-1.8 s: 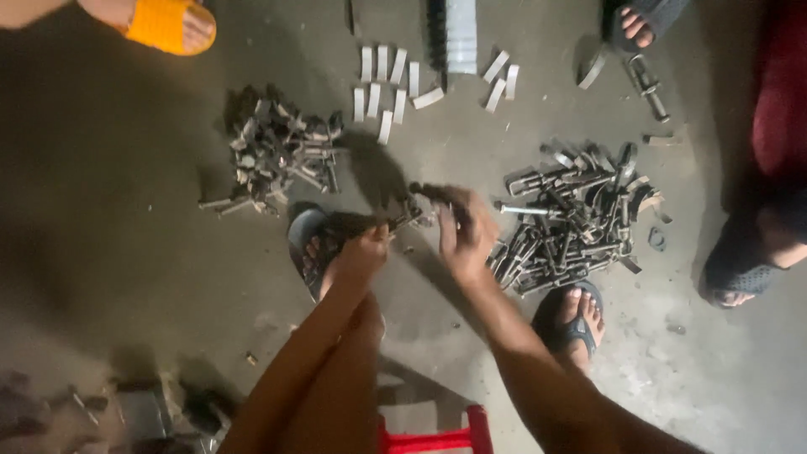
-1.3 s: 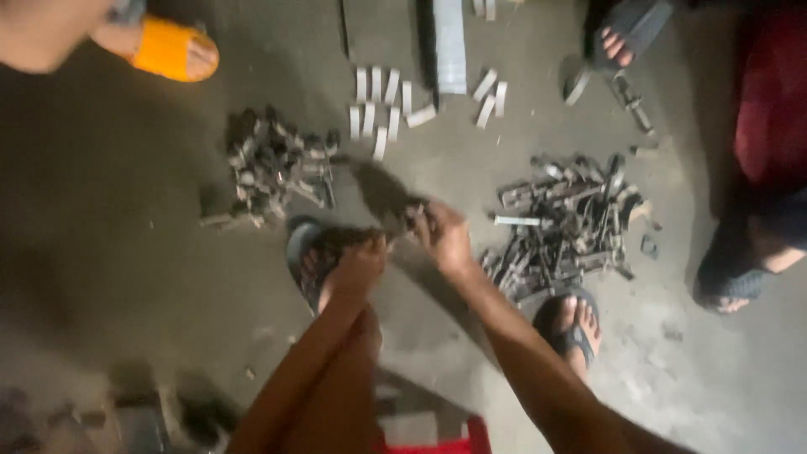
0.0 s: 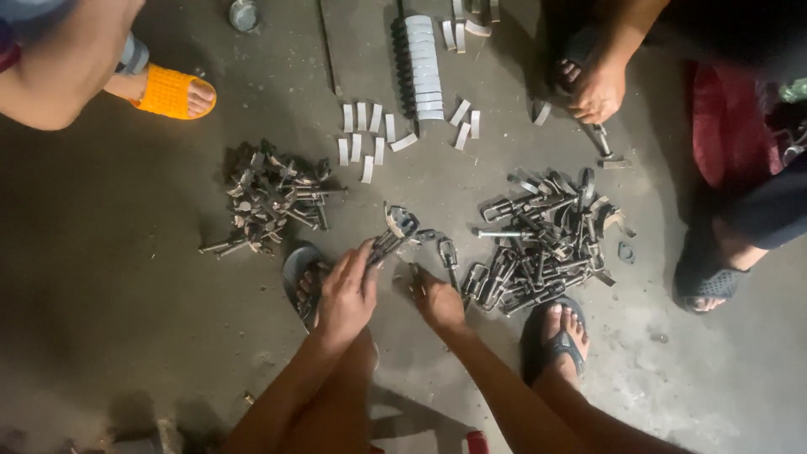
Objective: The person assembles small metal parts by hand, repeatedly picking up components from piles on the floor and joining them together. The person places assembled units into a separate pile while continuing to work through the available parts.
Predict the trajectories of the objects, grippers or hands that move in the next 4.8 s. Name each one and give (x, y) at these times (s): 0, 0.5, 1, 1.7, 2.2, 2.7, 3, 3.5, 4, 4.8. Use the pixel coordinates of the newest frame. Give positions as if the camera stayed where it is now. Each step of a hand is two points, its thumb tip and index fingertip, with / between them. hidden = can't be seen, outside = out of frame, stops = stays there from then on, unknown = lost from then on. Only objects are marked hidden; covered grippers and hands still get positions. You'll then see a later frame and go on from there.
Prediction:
metal screw clamp with curved pieces: (392, 236) (392, 240) (383, 238) (406, 249) (405, 270) (374, 298) (352, 284) (349, 276) (359, 279) (358, 286)
small dark hand wrench: (417, 279) (419, 283) hidden hidden hidden (398, 318) (401, 305) (408, 281) (398, 283) (413, 289)
left hand: (377, 265)/(376, 243) (375, 271)/(375, 247) (369, 268)/(364, 246) (393, 301)/(393, 275) (383, 296)/(383, 261) (370, 318)/(371, 282) (356, 295)/(341, 265) (360, 280)/(332, 255) (369, 293)/(343, 259) (367, 296)/(341, 272)
right hand: (409, 287)/(416, 287) (407, 286)/(415, 285) (406, 274)/(405, 258) (399, 270)/(391, 272) (392, 283)/(396, 284) (380, 297)/(388, 307) (397, 280)/(417, 258) (398, 281)/(400, 279) (385, 279)/(394, 283) (408, 271)/(402, 286)

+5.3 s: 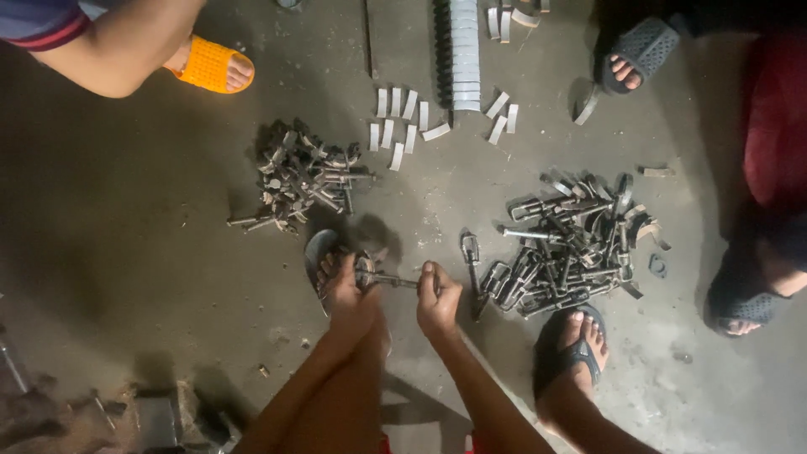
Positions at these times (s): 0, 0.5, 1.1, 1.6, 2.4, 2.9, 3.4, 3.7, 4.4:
metal screw clamp with curved pieces: (380, 277) (372, 247) (330, 177) hidden hidden hidden hidden hidden hidden
small dark hand wrench: (436, 282) (395, 283) hidden hidden hidden hidden hidden hidden hidden
metal screw clamp: hidden hidden hidden hidden hidden (371, 253) (380, 260) (378, 258) (388, 234)
left hand: (383, 285)/(356, 255) (363, 254)/(357, 222) (378, 284)/(374, 266) (371, 279)/(374, 273) (398, 275)/(397, 273) (369, 240)/(349, 243) (372, 248)/(361, 239) (371, 252)/(366, 241) (373, 233)/(373, 228)
right hand: (430, 267)/(420, 289) (383, 283)/(382, 278) (344, 180)/(346, 186) (400, 273)/(415, 260) (559, 179)/(559, 186) (439, 222)/(443, 206) (447, 126)/(441, 117) (458, 119)/(455, 100) (427, 240)/(428, 242)

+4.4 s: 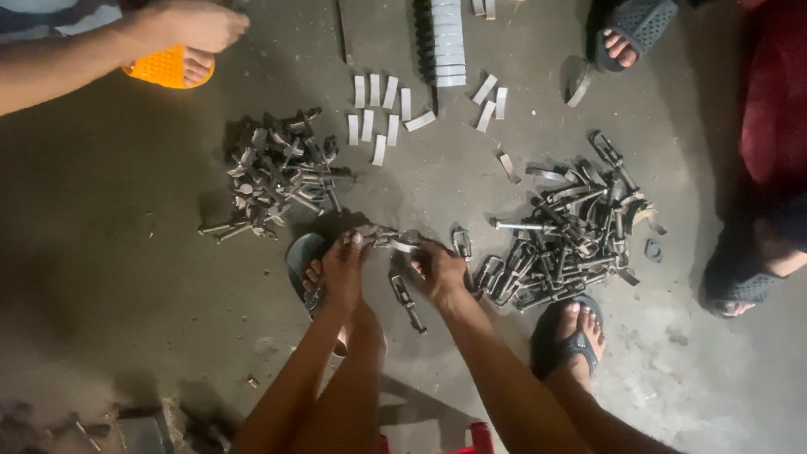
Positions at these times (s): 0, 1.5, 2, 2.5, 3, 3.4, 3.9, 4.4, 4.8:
metal screw clamp: (375, 236) (376, 243) (377, 240) (384, 238) (385, 238) (383, 239) (385, 238) (393, 240) (385, 240)
gray curved segment with orange underside: (378, 150) (379, 149) (415, 249) (403, 250) stops
dark curved metal strip: (546, 173) (546, 173) (546, 173) (546, 173) (546, 173) (546, 173) (544, 180) (541, 188) (463, 240)
left hand: (358, 237)/(357, 230) (366, 245)/(362, 233) (372, 246)/(371, 238) (376, 244)/(374, 235) (379, 246)/(376, 239) (377, 252)/(372, 247) (376, 249)/(372, 256) (388, 244)/(386, 238) (376, 246)/(373, 236)
right hand: (417, 242)/(418, 244) (379, 183)/(398, 156) (428, 255)/(423, 260) (411, 247)/(413, 253) (458, 246)/(460, 247) (549, 183)/(554, 175) (542, 187)/(548, 176) (532, 189)/(537, 181) (452, 238)/(455, 229)

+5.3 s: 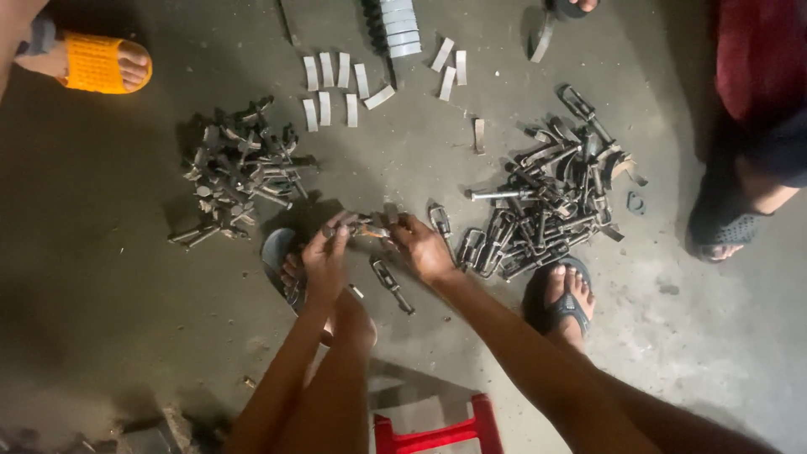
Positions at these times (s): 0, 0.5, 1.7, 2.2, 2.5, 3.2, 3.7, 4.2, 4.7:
metal screw clamp: (358, 226) (360, 222) (376, 222) (383, 247) (385, 254) (385, 259) (386, 262) (376, 260) (366, 258)
left hand: (344, 228)/(345, 216) (354, 222)/(354, 215) (385, 228)/(362, 199) (388, 264)/(380, 224) (390, 269)/(387, 225) (391, 277)/(387, 234) (389, 277)/(387, 237) (375, 273)/(366, 233) (367, 273)/(356, 229)
right hand: (396, 247)/(394, 238) (378, 242)/(380, 234) (394, 237)/(400, 232) (387, 250)/(394, 239) (394, 254)/(398, 248) (393, 256)/(398, 256) (393, 264)/(401, 254) (413, 297)/(412, 276) (398, 284)/(404, 281)

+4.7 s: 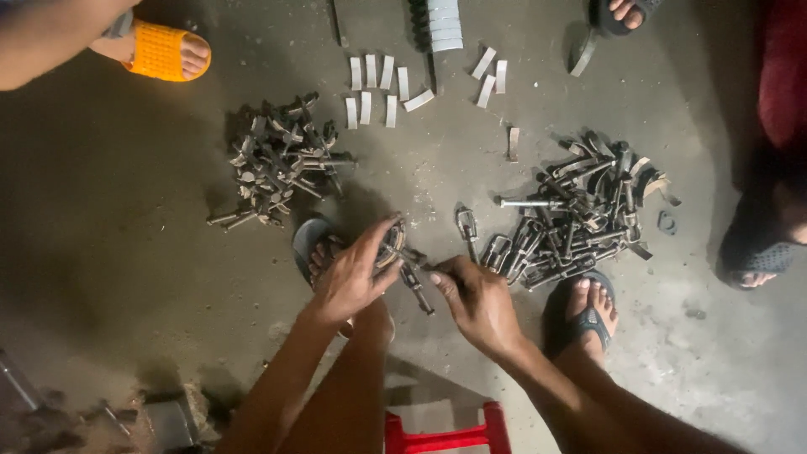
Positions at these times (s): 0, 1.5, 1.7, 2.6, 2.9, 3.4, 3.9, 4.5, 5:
metal screw clamp: (401, 251) (414, 254) (412, 254) (408, 262) (408, 262) (407, 263) (407, 263) (380, 255) (384, 259)
left hand: (399, 266)/(393, 222) (412, 266)/(416, 227) (411, 275)/(416, 229) (406, 287)/(415, 234) (406, 289)/(414, 238) (405, 282)/(408, 237) (406, 275)/(405, 229) (384, 270)/(369, 227) (384, 272)/(375, 231)
right hand: (431, 277)/(435, 275) (419, 259)/(420, 244) (416, 256)/(417, 247) (414, 260)/(417, 256) (412, 263)/(413, 260) (412, 264)/(416, 263) (409, 262)/(414, 262) (419, 293)/(430, 288) (433, 282)/(445, 320)

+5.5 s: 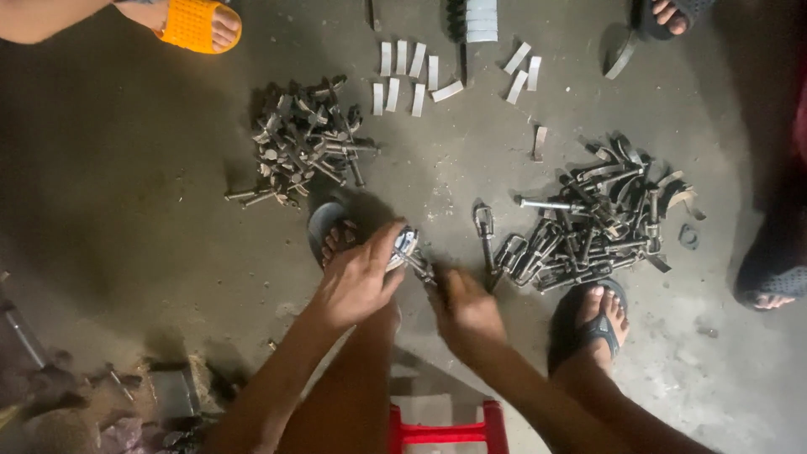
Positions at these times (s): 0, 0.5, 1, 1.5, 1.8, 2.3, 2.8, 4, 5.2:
small dark hand wrench: (440, 285) (427, 290) hidden hidden hidden hidden (419, 255) (444, 255) (467, 261)
metal screw clamp: (409, 255) (411, 261) (400, 254) (394, 237) (394, 237) (387, 248) (385, 256) (389, 256) (406, 251)
left hand: (401, 268)/(404, 223) (405, 279)/(407, 235) (390, 268)/(398, 215) (397, 255)/(390, 186) (405, 260)/(394, 185) (403, 252)/(390, 188) (384, 260)/(374, 221) (400, 279)/(395, 266) (405, 250)/(398, 227)
right hand: (424, 290)/(439, 283) (417, 296)/(426, 306) (407, 297)/(418, 309) (416, 285)/(422, 282) (410, 282)/(415, 293) (406, 279)/(412, 305) (413, 274)/(426, 271) (433, 241)/(437, 250) (464, 237)/(444, 261)

